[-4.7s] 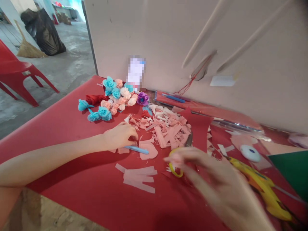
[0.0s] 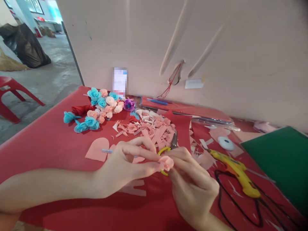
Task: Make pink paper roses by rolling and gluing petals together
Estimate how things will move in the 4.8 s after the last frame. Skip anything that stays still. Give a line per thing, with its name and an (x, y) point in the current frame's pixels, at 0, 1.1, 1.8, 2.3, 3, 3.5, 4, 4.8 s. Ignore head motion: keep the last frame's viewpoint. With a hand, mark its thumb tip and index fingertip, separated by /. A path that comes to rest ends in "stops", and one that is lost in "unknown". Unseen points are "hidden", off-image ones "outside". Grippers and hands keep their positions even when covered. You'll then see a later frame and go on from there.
pink paper rose on a wire stem: (167, 164) (164, 159) (159, 159) (156, 160) (155, 162) (155, 168) (156, 164) (158, 166)
left hand: (163, 167)/(171, 168) (162, 162)/(167, 164) (158, 163)/(160, 166) (156, 159)/(154, 168) (157, 160)/(154, 170) (159, 168)/(153, 173) (157, 166)/(152, 170) (164, 170)/(158, 173)
right hand: (163, 162)/(161, 158) (162, 165)/(164, 163) (153, 169)/(156, 166) (154, 166)/(149, 166) (156, 166)/(151, 169) (161, 173)/(154, 178) (162, 170)/(159, 177) (160, 172)/(153, 175)

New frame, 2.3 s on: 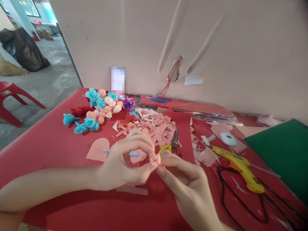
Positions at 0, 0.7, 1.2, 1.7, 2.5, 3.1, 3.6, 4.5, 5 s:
pink paper rose on a wire stem: (155, 159) (154, 161) (155, 167) (155, 163) (158, 165) (163, 166) (158, 171) (156, 175) (164, 165)
left hand: (155, 158)/(153, 168) (156, 159)/(153, 169) (159, 167)/(152, 173) (156, 165)/(151, 169) (164, 169)/(157, 172) (154, 167)/(154, 170) (145, 169)/(149, 179) (138, 174)/(144, 178) (142, 156)/(149, 168)
right hand: (154, 166)/(149, 166) (156, 165)/(151, 169) (161, 172)/(153, 178) (161, 169)/(158, 177) (159, 171)/(152, 174) (162, 171)/(161, 185) (159, 175)/(159, 188) (165, 181)/(160, 192) (164, 165)/(157, 171)

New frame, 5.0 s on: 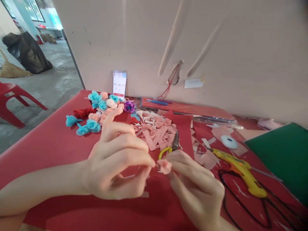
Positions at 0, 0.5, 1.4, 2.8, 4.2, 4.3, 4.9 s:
pink paper rose on a wire stem: (165, 167) (163, 174) (166, 169) (167, 179) (159, 169) (159, 165) (165, 160)
left hand: (144, 157)/(150, 169) (158, 161)/(163, 171) (157, 164)/(160, 169) (152, 173)/(157, 183) (157, 168)/(152, 174) (157, 166)/(152, 172) (160, 161)/(160, 156)
right hand: (165, 166)/(158, 172) (162, 170)/(155, 188) (164, 171)/(163, 180) (165, 173)/(154, 188) (162, 174)/(160, 176) (157, 172)/(153, 176) (163, 164)/(158, 165)

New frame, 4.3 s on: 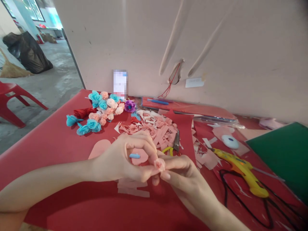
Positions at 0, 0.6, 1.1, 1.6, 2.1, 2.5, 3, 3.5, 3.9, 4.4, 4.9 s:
pink paper rose on a wire stem: (160, 166) (167, 160) (162, 178) (162, 177) (161, 174) (161, 176) (160, 174) (160, 174) (158, 176) (158, 172) (162, 169)
left hand: (159, 166)/(153, 172) (162, 161)/(161, 156) (157, 169)/(153, 178) (153, 167)/(154, 179) (148, 167)/(155, 176) (150, 169)/(155, 179) (150, 169)/(154, 179) (152, 167)/(151, 178) (150, 170)/(147, 181) (153, 172)/(151, 183) (154, 165)/(156, 170)
right hand: (158, 172)/(155, 177) (164, 164)/(159, 165) (157, 173)/(145, 177) (158, 173)/(148, 174) (161, 173)/(149, 178) (165, 180)/(155, 187) (166, 177)/(157, 184) (165, 177)/(158, 183) (165, 179)/(159, 188) (159, 176)/(159, 191) (160, 172)/(161, 189)

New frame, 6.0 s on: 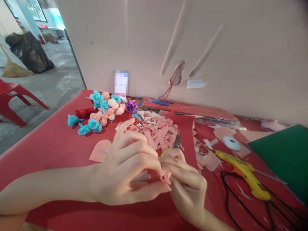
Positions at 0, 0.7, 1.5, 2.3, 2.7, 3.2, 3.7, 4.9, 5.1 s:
pink paper rose on a wire stem: (166, 177) (166, 175) (165, 178) (165, 163) (160, 150) (143, 158) (142, 159) (188, 157) (186, 165)
pink paper petal: hidden hidden hidden hidden hidden hidden hidden (174, 153) (180, 160)
left hand: (167, 169)/(156, 175) (156, 163)/(158, 174) (157, 166)/(154, 181) (148, 157)/(155, 169) (135, 144)/(135, 147) (119, 148)/(118, 148) (120, 150)/(115, 150) (171, 158)/(174, 145) (176, 161)/(181, 164)
right hand: (160, 167)/(150, 170) (160, 169)/(148, 169) (156, 176)/(147, 180) (157, 168)/(158, 161) (159, 157)/(157, 156) (144, 162)/(145, 172) (143, 163)/(143, 170) (177, 162)/(175, 157) (175, 162)/(171, 162)

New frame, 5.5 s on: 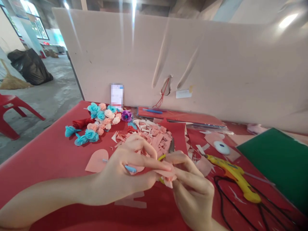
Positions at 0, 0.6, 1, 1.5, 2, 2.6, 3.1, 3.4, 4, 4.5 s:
pink paper rose on a wire stem: (168, 180) (162, 165) (161, 164) (164, 153) (165, 162) (160, 157) (160, 160) (160, 160) (166, 182) (161, 172)
pink paper petal: (166, 173) (159, 160) (157, 160) (158, 158) hidden hidden hidden hidden hidden hidden
left hand: (159, 170)/(175, 173) (158, 164)/(167, 172) (158, 165)/(161, 172) (151, 153)/(167, 155) (163, 171)/(169, 170) (158, 164)/(160, 168) (159, 164)/(167, 169) (159, 166)/(163, 171) (161, 177)/(165, 181) (154, 171)/(161, 176)
right hand: (164, 168)/(158, 166) (159, 164)/(152, 164) (158, 162)/(156, 151) (162, 161)/(161, 163) (161, 169)/(164, 168) (155, 172)/(156, 170) (157, 168)/(157, 169) (159, 168)/(159, 174) (160, 168)/(154, 171) (158, 171)/(151, 173)

